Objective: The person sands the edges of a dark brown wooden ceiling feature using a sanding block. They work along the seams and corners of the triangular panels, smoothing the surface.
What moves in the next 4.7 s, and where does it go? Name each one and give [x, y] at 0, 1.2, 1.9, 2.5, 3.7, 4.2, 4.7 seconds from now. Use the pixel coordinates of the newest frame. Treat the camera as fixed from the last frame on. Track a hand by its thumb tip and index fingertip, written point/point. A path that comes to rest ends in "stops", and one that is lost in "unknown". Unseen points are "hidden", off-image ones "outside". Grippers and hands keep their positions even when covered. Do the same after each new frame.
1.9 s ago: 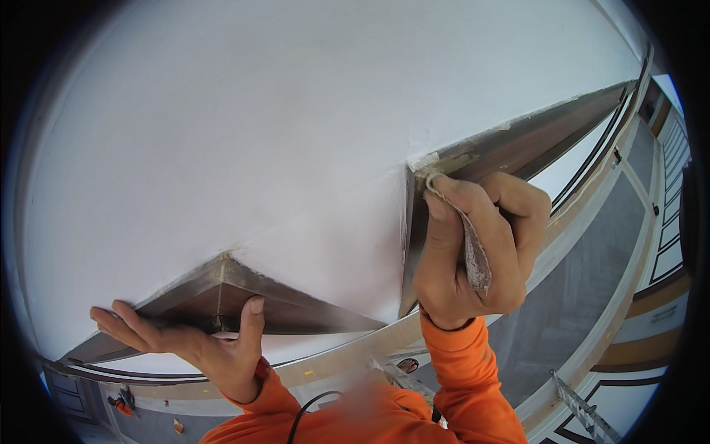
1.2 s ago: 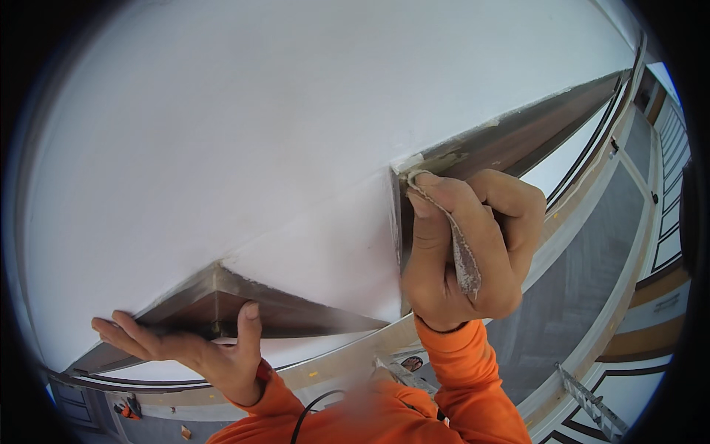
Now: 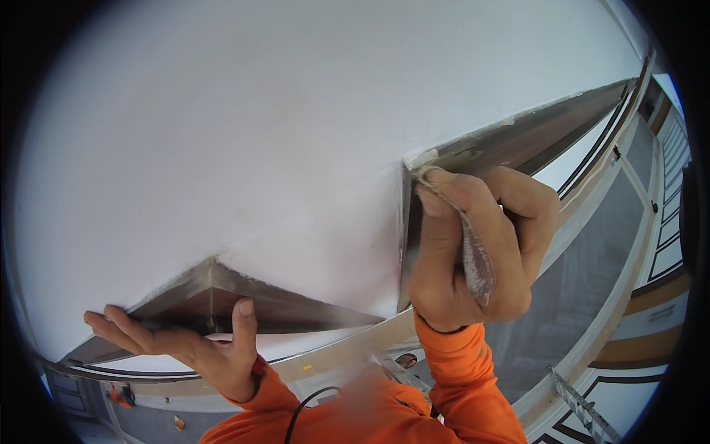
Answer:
right hand: [417, 183]/[438, 168] [415, 186]/[435, 171] [425, 185]/[440, 173] [433, 191]/[449, 180] [433, 185]/[448, 175] [431, 189]/[446, 179] [414, 177]/[430, 168]

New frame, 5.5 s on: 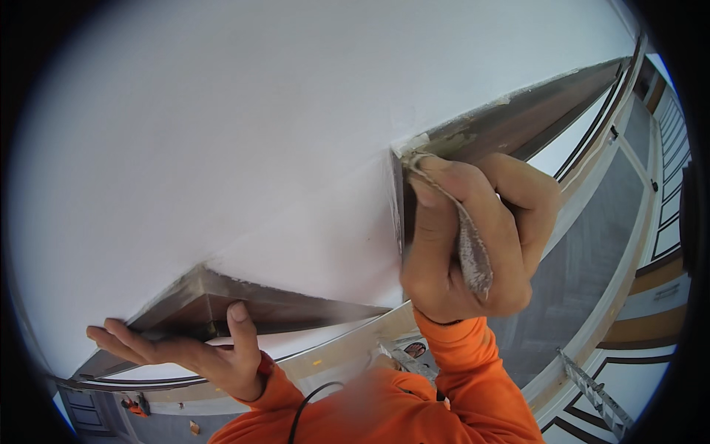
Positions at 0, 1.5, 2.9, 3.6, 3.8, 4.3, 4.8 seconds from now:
folded brown sandpaper: [469, 240] [452, 247] [445, 248] [439, 255] [434, 254] [453, 259] [461, 240]
right hand: [411, 176]/[425, 163] [398, 183]/[412, 170] [397, 186]/[408, 174] [393, 190]/[401, 181] [388, 187]/[395, 176] [415, 207]/[426, 198] [410, 182]/[425, 168]

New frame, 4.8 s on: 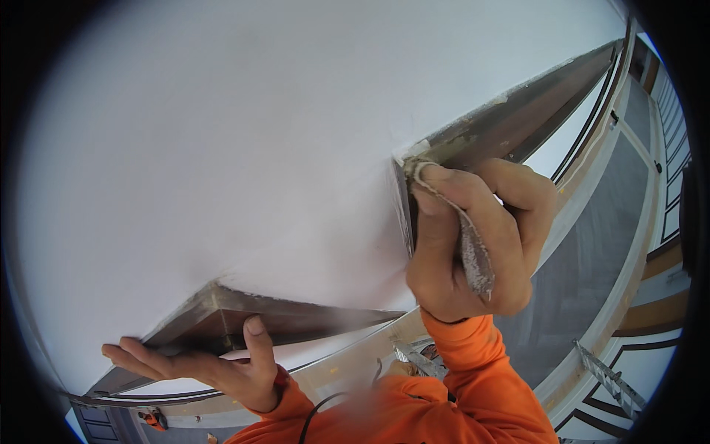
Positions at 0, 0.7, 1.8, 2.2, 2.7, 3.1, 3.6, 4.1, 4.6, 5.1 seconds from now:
folded brown sandpaper: [472, 242] [488, 233] [465, 249] [459, 253] [464, 251] [467, 246] [472, 246] [537, 200] [496, 215] [476, 216]
left hand: [248, 318]/[121, 337] [246, 315]/[124, 335] [246, 319]/[121, 337] [246, 323]/[122, 337] [242, 321]/[124, 334] [242, 322]/[124, 334] [241, 322]/[122, 333] [235, 315]/[121, 334] [230, 320]/[122, 331] [228, 321]/[122, 332]
right hand: [419, 188]/[433, 174] [437, 184]/[453, 170] [424, 194]/[439, 180] [416, 189]/[426, 175] [417, 179]/[427, 165] [424, 193]/[438, 179] [425, 180]/[436, 168] [500, 168]/[505, 144] [429, 167]/[453, 153] [422, 171]/[419, 149]

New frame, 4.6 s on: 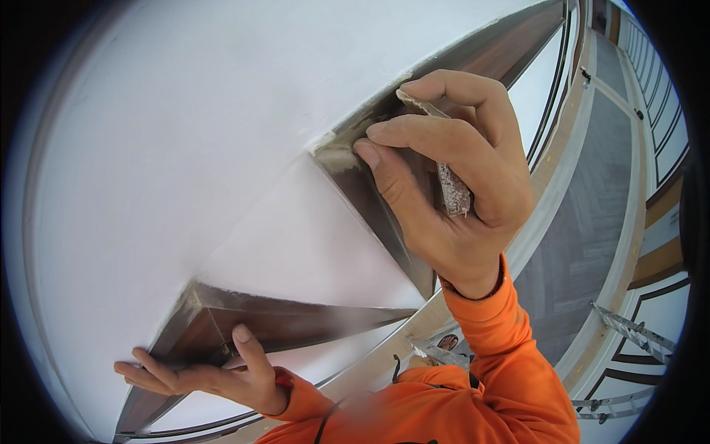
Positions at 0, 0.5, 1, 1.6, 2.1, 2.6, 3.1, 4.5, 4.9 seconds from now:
folded brown sandpaper: [447, 169] [425, 172] [431, 159] [445, 142] [445, 138] [447, 134] [447, 134] [439, 127] [475, 106]
right hand: [377, 143]/[389, 123] [371, 147]/[357, 125] [385, 130]/[370, 111] [382, 141]/[379, 113] [400, 132]/[388, 119] [385, 140]/[382, 115] [386, 143]/[376, 121] [427, 115]/[413, 114] [418, 114]/[419, 101]

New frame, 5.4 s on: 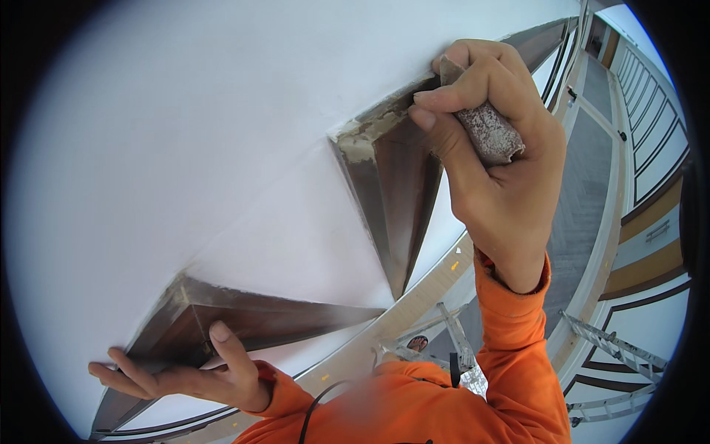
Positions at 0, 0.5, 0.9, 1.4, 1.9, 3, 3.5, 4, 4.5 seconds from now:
folded brown sandpaper: [483, 122] [467, 123] [463, 153] [419, 184] [417, 174] [422, 171] [406, 203] [427, 176] [384, 206]
right hand: [425, 114]/[434, 107] [413, 123]/[448, 80] [410, 153]/[459, 107] [387, 161]/[391, 118] [392, 144]/[391, 110] [407, 134]/[419, 99] [403, 143]/[407, 100] [399, 155]/[393, 106] [397, 161]/[393, 105]

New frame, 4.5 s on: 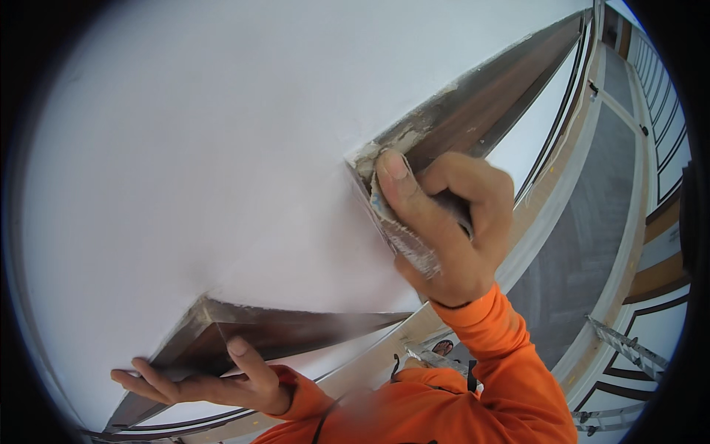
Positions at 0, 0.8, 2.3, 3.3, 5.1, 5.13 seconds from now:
folded brown sandpaper: [399, 231] [448, 203] [401, 193] [396, 198] [384, 198] [381, 199]
right hand: [415, 180]/[405, 128] [433, 187]/[430, 144] [393, 143]/[416, 147] [388, 144]/[414, 143] [397, 131]/[427, 132] [387, 138]/[418, 139]

